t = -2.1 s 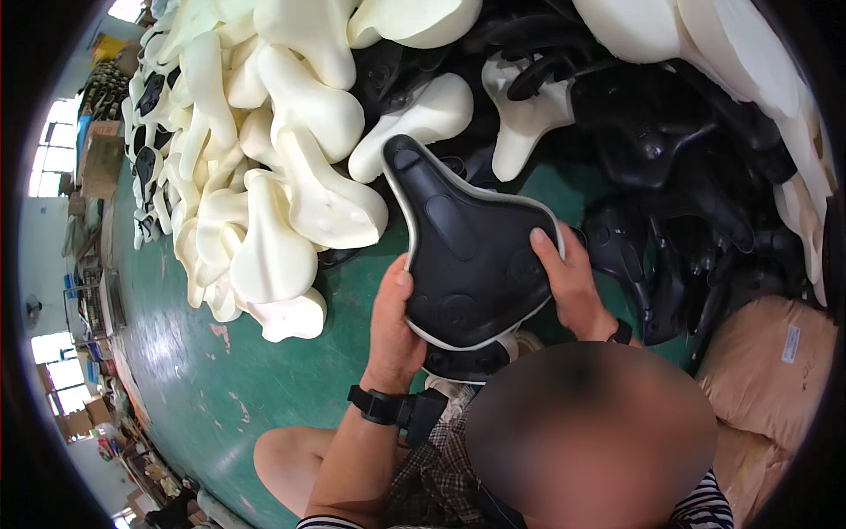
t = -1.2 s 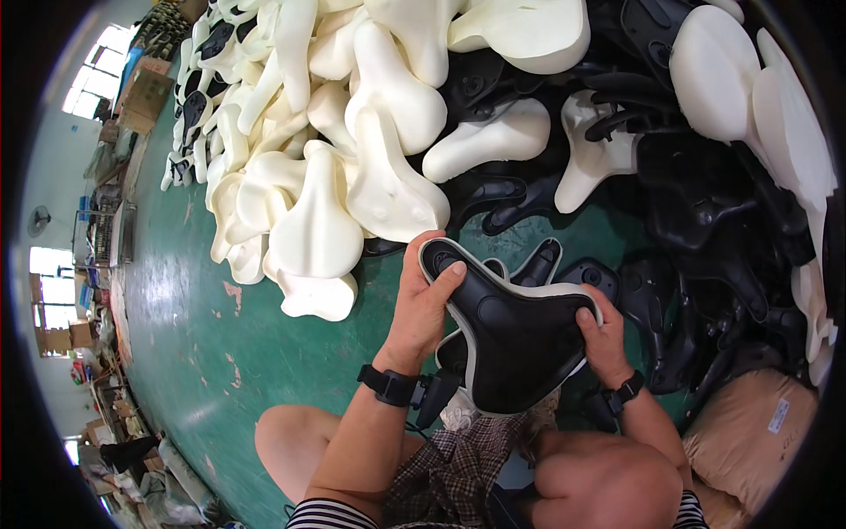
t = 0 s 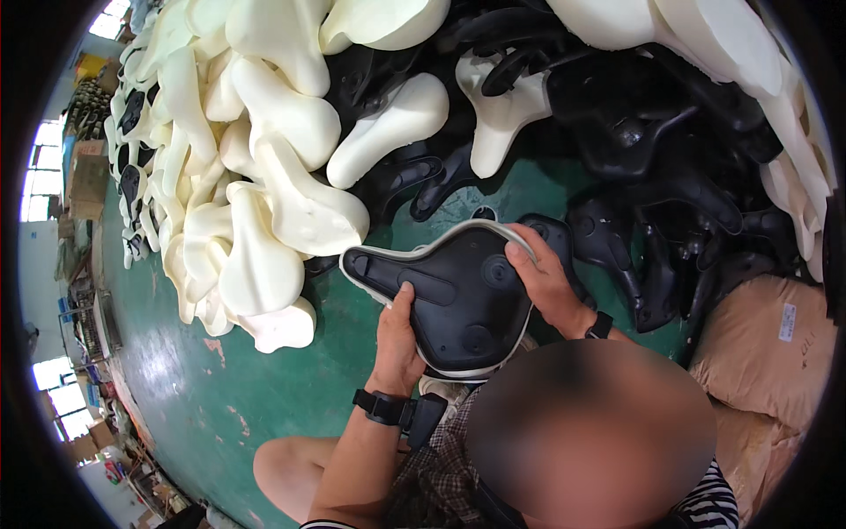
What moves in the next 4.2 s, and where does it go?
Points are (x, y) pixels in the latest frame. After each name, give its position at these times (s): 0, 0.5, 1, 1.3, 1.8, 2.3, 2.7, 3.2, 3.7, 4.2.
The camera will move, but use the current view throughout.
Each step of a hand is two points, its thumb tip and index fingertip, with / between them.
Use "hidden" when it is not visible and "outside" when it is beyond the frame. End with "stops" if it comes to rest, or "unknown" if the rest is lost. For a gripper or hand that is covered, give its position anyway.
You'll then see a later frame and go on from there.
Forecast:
black saddle base with white foam: (452, 294) (444, 287) (423, 298) (437, 347) (435, 332) (431, 353) (440, 355) (134, 290) hidden hidden
black saddle base with white foam: (414, 350) (414, 350) (414, 350) (414, 350) (414, 350) (414, 350) (456, 287) (209, 276) hidden hidden
black saddle base with white foam: (485, 216) (485, 216) (485, 216) (485, 216) (485, 216) (480, 269) (489, 277) (265, 198) hidden hidden
white foam saddle pad: (313, 206) (313, 206) (313, 206) (313, 206) (313, 206) (313, 206) (313, 206) (313, 206) (313, 206) (330, 215)
right hand: (510, 247)/(504, 232) (510, 248)/(491, 227) (491, 286)/(485, 245) (496, 303)/(509, 306) (505, 286)/(502, 292) (493, 317)/(501, 293) (510, 326)/(508, 313) (306, 161)/(303, 147) (519, 268)/(523, 275) (540, 315)/(532, 321)

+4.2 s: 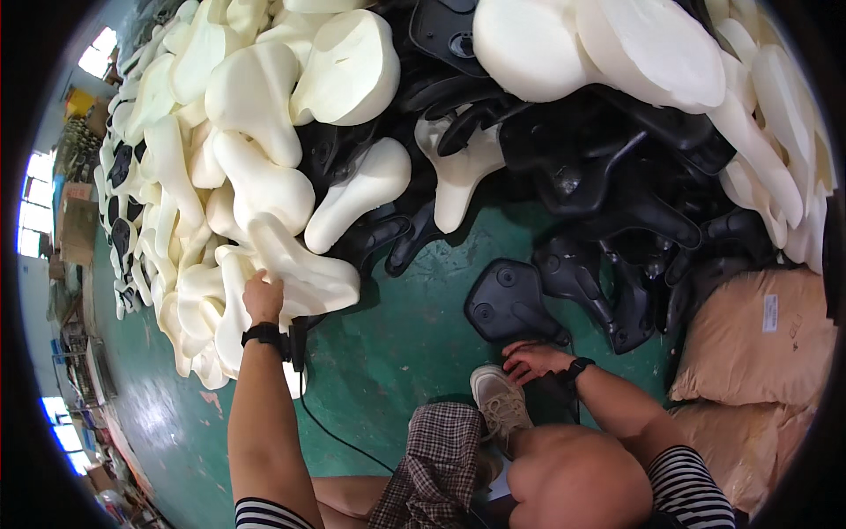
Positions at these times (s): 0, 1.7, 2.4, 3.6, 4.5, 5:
white foam saddle pad: (304, 275) (437, 323) (431, 356) (422, 386) (428, 360) (428, 360)
black plastic saddle base: (510, 304) (440, 324) (439, 357) (422, 390) (421, 358) (421, 358)
white foam saddle pad: (242, 304) (242, 304) (242, 304) (242, 304) (256, 319) (388, 325)
black plastic saddle base: (572, 271) (572, 271) (572, 271) (572, 271) (547, 312) (497, 322)
left hand: (276, 288)/(267, 274) (395, 321)/(411, 315) (371, 293)/(361, 268) (381, 320)/(404, 331) (271, 329)/(250, 327) (348, 338)/(322, 329)
right hand: (513, 350)/(507, 356) (466, 292)/(466, 274) (494, 333)/(492, 307) (580, 267)/(577, 277) (544, 300)/(550, 297) (515, 301)/(514, 279)

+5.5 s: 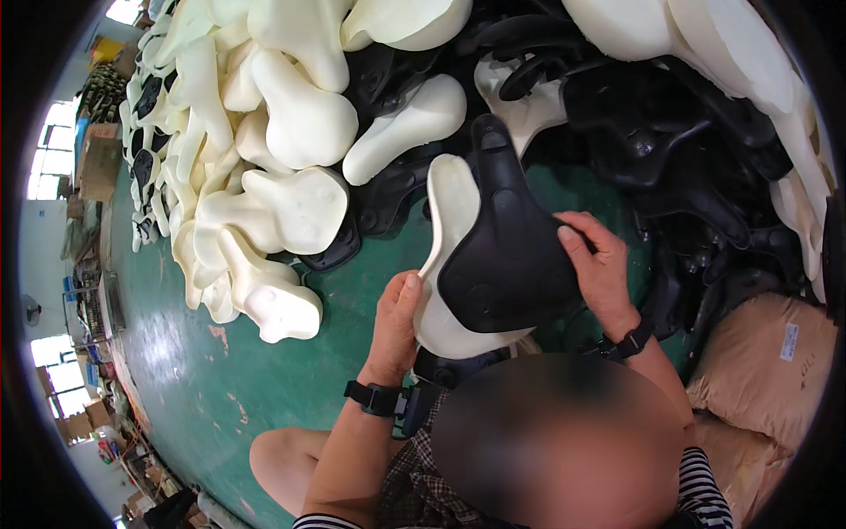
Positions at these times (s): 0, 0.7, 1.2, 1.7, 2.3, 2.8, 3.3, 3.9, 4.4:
white foam saddle pad: (452, 271) (500, 263) (470, 316) (460, 315) (466, 364) (449, 380) stops
black plastic saddle base: (509, 251) (502, 263) (462, 321) (451, 320) (469, 366) (449, 384) stops
white foam saddle pad: (408, 126) (408, 126) (408, 126) (408, 126) (408, 126) (408, 126) (401, 165) (447, 271) (456, 265)
black plastic saddle base: hidden hidden hidden hidden hidden (655, 299) (535, 289) (557, 238) (502, 253)
left hand: (414, 275)/(428, 275) (442, 267)/(456, 256) (418, 236)/(409, 223) (413, 238)/(400, 223) (426, 294)/(423, 282) (337, 167)/(341, 175) (317, 179)/(313, 184) (414, 267)/(411, 251) (413, 250)/(426, 245)
right hand: (563, 232)/(560, 219) (550, 253)/(550, 241) (533, 305)/(541, 269) (523, 306)/(530, 271) (653, 281)/(655, 282) (689, 247)/(696, 239) (568, 327)/(575, 317) (592, 258)/(594, 240) (577, 231)/(563, 218)

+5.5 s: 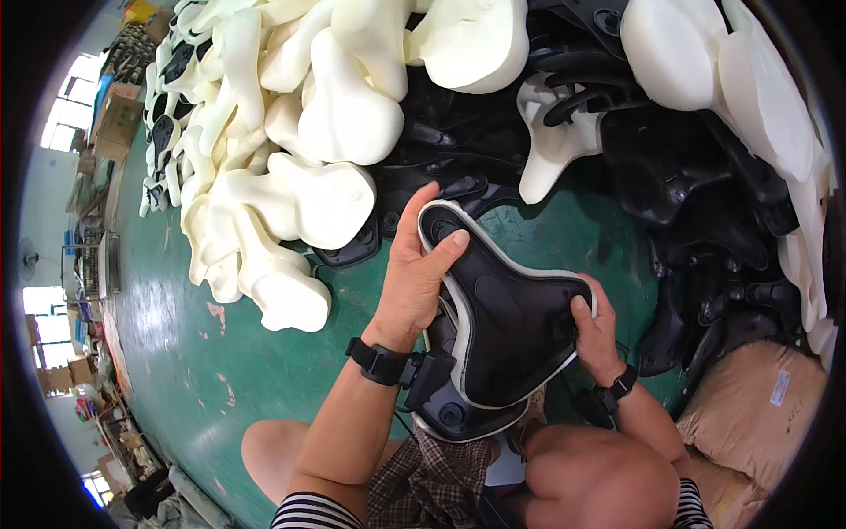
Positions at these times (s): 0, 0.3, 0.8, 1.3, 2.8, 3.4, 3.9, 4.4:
white foam saddle pad: (509, 317) (505, 319) (491, 294) (517, 272) hidden hidden hidden hidden
black plastic saddle base: (509, 321) (505, 323) (494, 298) (503, 314) hidden hidden hidden hidden
left hand: (463, 232)/(437, 190) (457, 237)/(437, 214) (394, 222)/(386, 212) (388, 313)/(400, 313) (444, 327)/(444, 316) (438, 342)/(442, 331) (511, 213)/(492, 190) (619, 58)/(565, 27)
right hand: (575, 298)/(572, 279) (578, 299)/(573, 280) (566, 303)/(571, 251) (562, 323)/(587, 248) (587, 351)/(585, 332) (604, 414)/(602, 396) (734, 310)/(721, 302) (660, 309)/(670, 289)

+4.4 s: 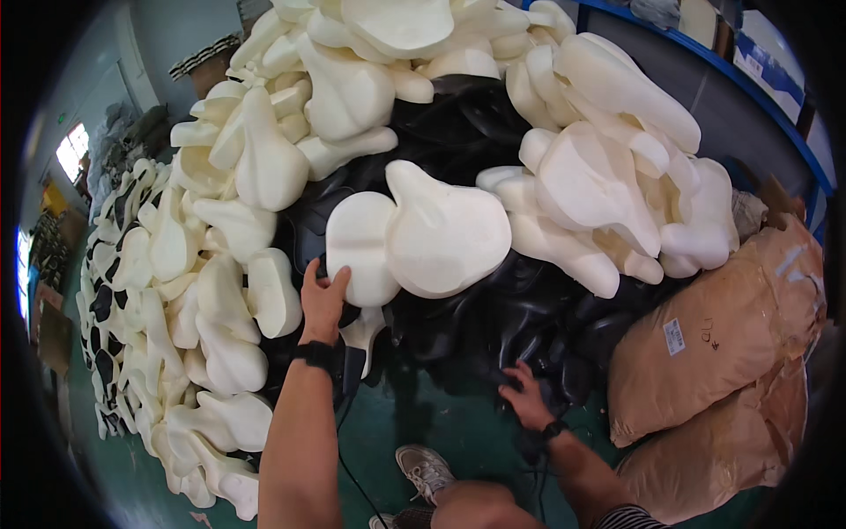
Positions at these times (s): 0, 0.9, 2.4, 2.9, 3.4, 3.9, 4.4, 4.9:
white foam saddle pad: (362, 247) (340, 441) (372, 494) stops
white foam saddle pad: (545, 235) (442, 291) (386, 432) (386, 432) (386, 432) (359, 433) (328, 433) (401, 458)
white foam saddle pad: hidden hidden hidden hidden (466, 267) (354, 455) (341, 391) (341, 391)
left hand: (347, 270)/(320, 261) (339, 478)/(325, 469) (317, 459)/(317, 457) (338, 456)/(338, 454) (339, 456)/(339, 453) (373, 475)/(360, 452) (334, 476)/(316, 470) (373, 463)/(362, 451)
right hand: (499, 389)/(502, 371) (496, 337)/(513, 302) (459, 381)/(455, 375) (447, 252)/(453, 245) (452, 267)/(454, 261) (429, 441)/(410, 407) (520, 397)/(523, 386) (512, 398)/(521, 379)

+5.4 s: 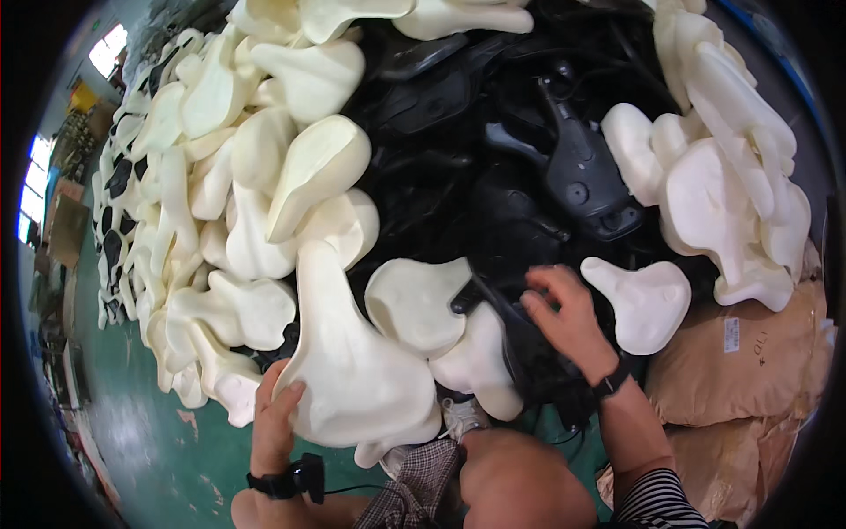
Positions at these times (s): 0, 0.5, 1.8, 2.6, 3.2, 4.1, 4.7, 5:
white foam saddle pad: (397, 443) (397, 443) (397, 443) (397, 443) (397, 443) (391, 410) (392, 428) (392, 428)
white foam saddle pad: (350, 370) (363, 348) (380, 343) (375, 372) (370, 354) (327, 435) (295, 414) hidden
white foam saddle pad: (368, 353) (368, 353) (368, 353) (368, 353) (368, 353) (368, 353) (372, 397) (319, 374)
black plastic saddle base: (531, 346) (552, 355) (386, 347) (374, 381) (373, 357) (327, 438) (296, 411) hidden
black plastic saddle base: hidden hidden (506, 267) (506, 267) (506, 267) (506, 267) (514, 268) (553, 224)
left hand: (310, 388)/(310, 369) (319, 369)/(328, 357) (317, 336)/(324, 313) (311, 326)/(299, 310) (323, 343)/(346, 335) (302, 407)/(281, 395) (350, 396)/(341, 391) (280, 393)/(271, 371)
right hand: (532, 303)/(535, 272) (570, 350)/(566, 338) (449, 322)/(451, 294) (453, 354)/(443, 323) (424, 343)/(426, 294) (404, 407)/(394, 363) (527, 291)/(523, 257) (593, 239)/(596, 218)

